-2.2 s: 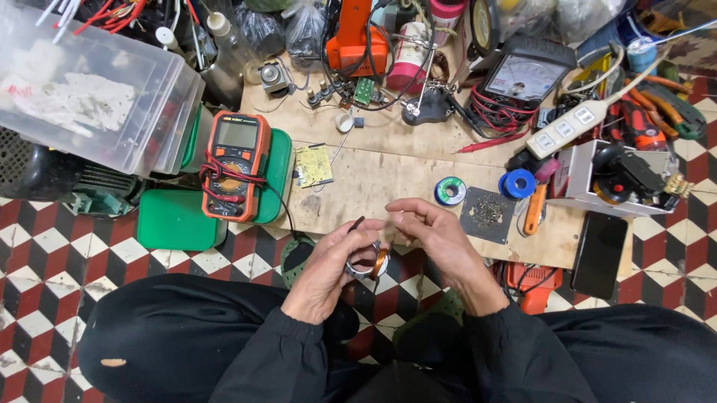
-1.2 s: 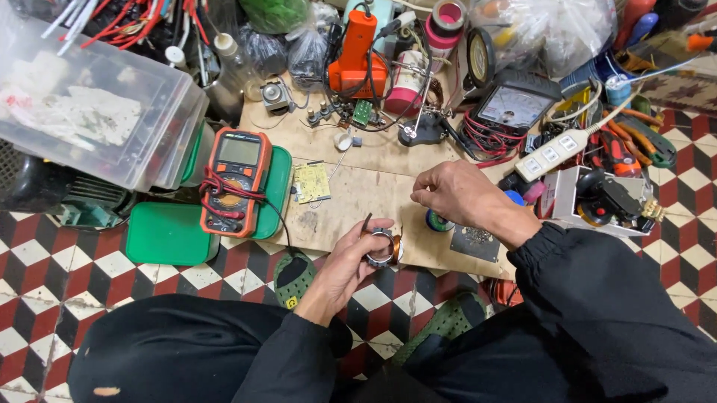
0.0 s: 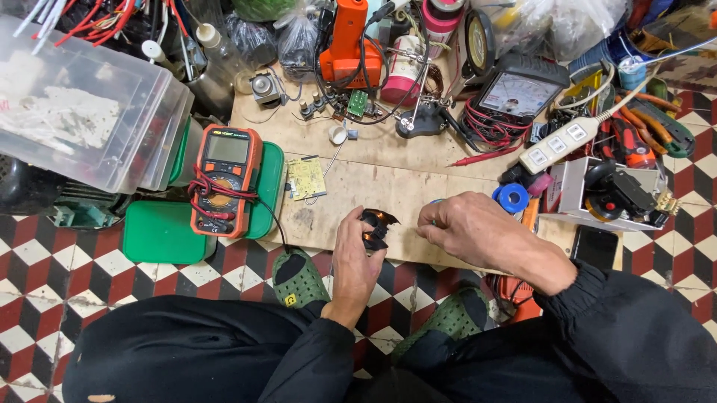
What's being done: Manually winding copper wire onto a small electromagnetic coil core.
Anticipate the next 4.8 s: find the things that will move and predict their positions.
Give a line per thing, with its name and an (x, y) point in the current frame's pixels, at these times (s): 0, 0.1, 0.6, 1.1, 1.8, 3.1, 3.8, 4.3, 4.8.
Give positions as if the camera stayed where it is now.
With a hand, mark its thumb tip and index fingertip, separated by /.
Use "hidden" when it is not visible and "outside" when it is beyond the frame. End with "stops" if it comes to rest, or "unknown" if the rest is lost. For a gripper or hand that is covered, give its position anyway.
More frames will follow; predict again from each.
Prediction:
black coil core with copper wire windings: (375, 228) (373, 228) (370, 226) (364, 222) (367, 222) (375, 224) (385, 229) (390, 230) (399, 232)
left hand: (383, 246)/(371, 232) (383, 242)/(370, 233) (385, 233)/(365, 228) (374, 236)/(366, 233) (374, 238)/(369, 237) (391, 233)/(370, 224) (387, 223)/(384, 227) (384, 220)/(385, 225) (387, 220)/(398, 223)
right hand: (427, 232)/(437, 248) (428, 236)/(439, 250) (429, 233)/(445, 244) (443, 238)/(460, 251) (460, 239)/(473, 255) (448, 248)/(462, 262) (445, 247)/(456, 261) (441, 245)/(452, 260) (440, 242)/(448, 255)

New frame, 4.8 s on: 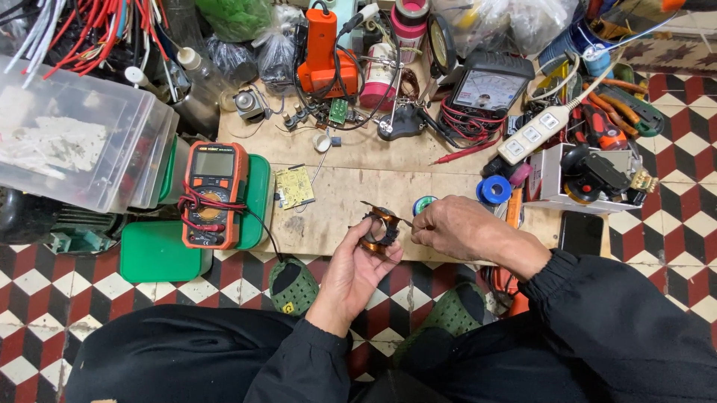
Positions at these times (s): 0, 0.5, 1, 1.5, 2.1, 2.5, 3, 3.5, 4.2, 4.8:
black coil core with copper wire windings: (380, 229) (406, 252) (408, 258) (400, 251) (379, 235) (369, 224) (367, 218) (370, 222) (384, 226) (416, 251)
left hand: (366, 219)/(378, 221) (408, 245)/(410, 243) (417, 260)/(413, 252) (408, 253)/(401, 250) (393, 241)/(373, 235) (384, 229)/(368, 227) (378, 221)/(368, 223) (368, 214)/(366, 221) (370, 214)/(386, 221) (424, 256)/(419, 250)
right hand: (418, 235)/(428, 247) (424, 227)/(418, 234) (427, 223)/(430, 232) (423, 223)/(432, 235) (427, 227)/(437, 237) (419, 231)/(430, 242) (418, 230)/(423, 240) (416, 230)/(423, 239) (419, 229)/(421, 238) (424, 221)/(419, 227)

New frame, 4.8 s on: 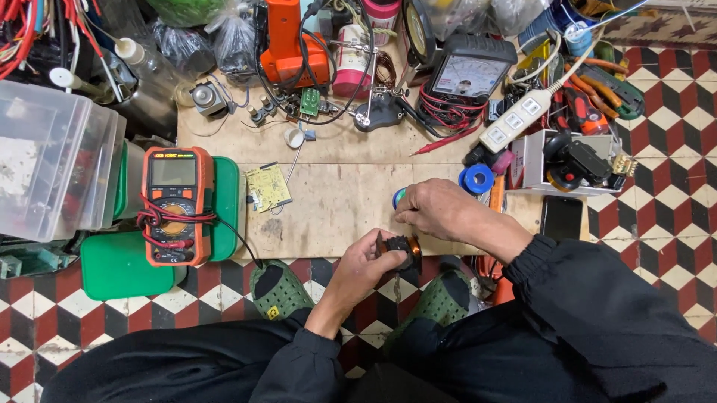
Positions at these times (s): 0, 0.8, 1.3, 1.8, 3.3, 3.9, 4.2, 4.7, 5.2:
black coil core with copper wire windings: (399, 251) (370, 230) (365, 227) (361, 224) (368, 227) (387, 242) (405, 252) (391, 240) (376, 231)
left hand: (408, 257)/(402, 249) (387, 240)/(366, 233) (386, 233)/(364, 233) (378, 223)/(364, 232) (355, 218)/(365, 222) (373, 225)/(384, 231) (409, 246)/(403, 248) (404, 246)/(391, 244) (390, 231)/(379, 229)
right hand: (406, 217)/(401, 223) (399, 220)/(408, 230) (401, 223)/(410, 234) (401, 226)/(408, 234) (402, 223)/(411, 234) (410, 222)/(411, 234) (409, 208)/(405, 216) (407, 208)/(413, 218) (405, 223)/(416, 235)

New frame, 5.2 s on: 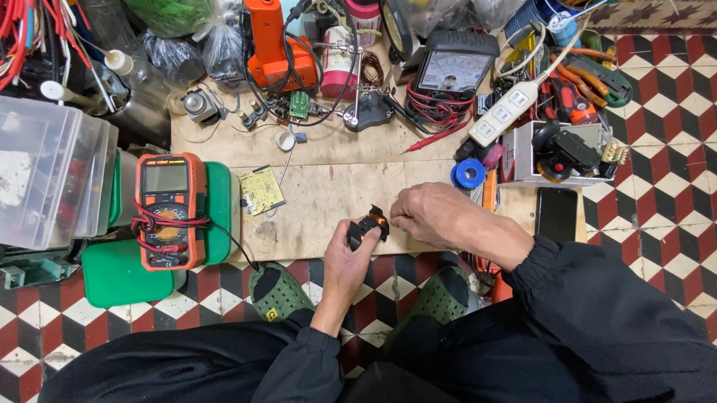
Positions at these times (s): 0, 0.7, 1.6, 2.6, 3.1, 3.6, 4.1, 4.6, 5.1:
black coil core with copper wire windings: (369, 229) (365, 229) (362, 227) (399, 252) (383, 241) (363, 228) (358, 227) stops
left hand: (382, 228)/(372, 228) (362, 222)/(364, 225) (347, 218)/(359, 222) (404, 247)/(402, 251) (394, 243)/(381, 247) (373, 224)/(365, 235) (357, 220)/(357, 223) (346, 218)/(349, 222) (343, 219)/(357, 220)

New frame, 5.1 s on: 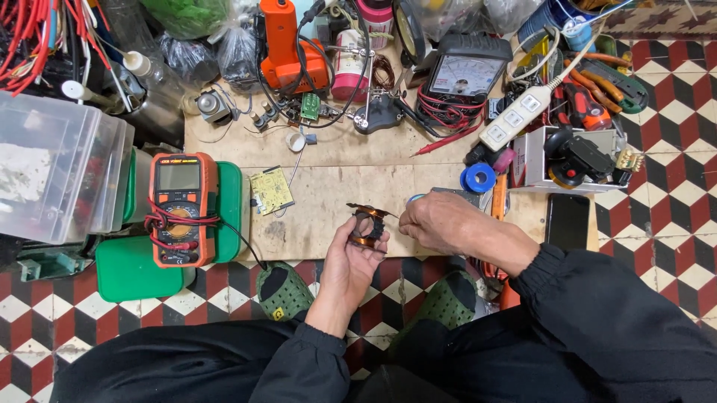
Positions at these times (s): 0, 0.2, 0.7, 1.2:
black coil core with copper wire windings: (366, 226) (369, 227) (398, 251) (400, 251)
left hand: (353, 219)/(367, 221) (353, 217)/(369, 220) (399, 239)/(404, 240) (401, 248)/(405, 239)
right hand: (402, 228)/(414, 238) (406, 226)/(417, 237) (411, 218)/(418, 227) (412, 218)/(410, 217)

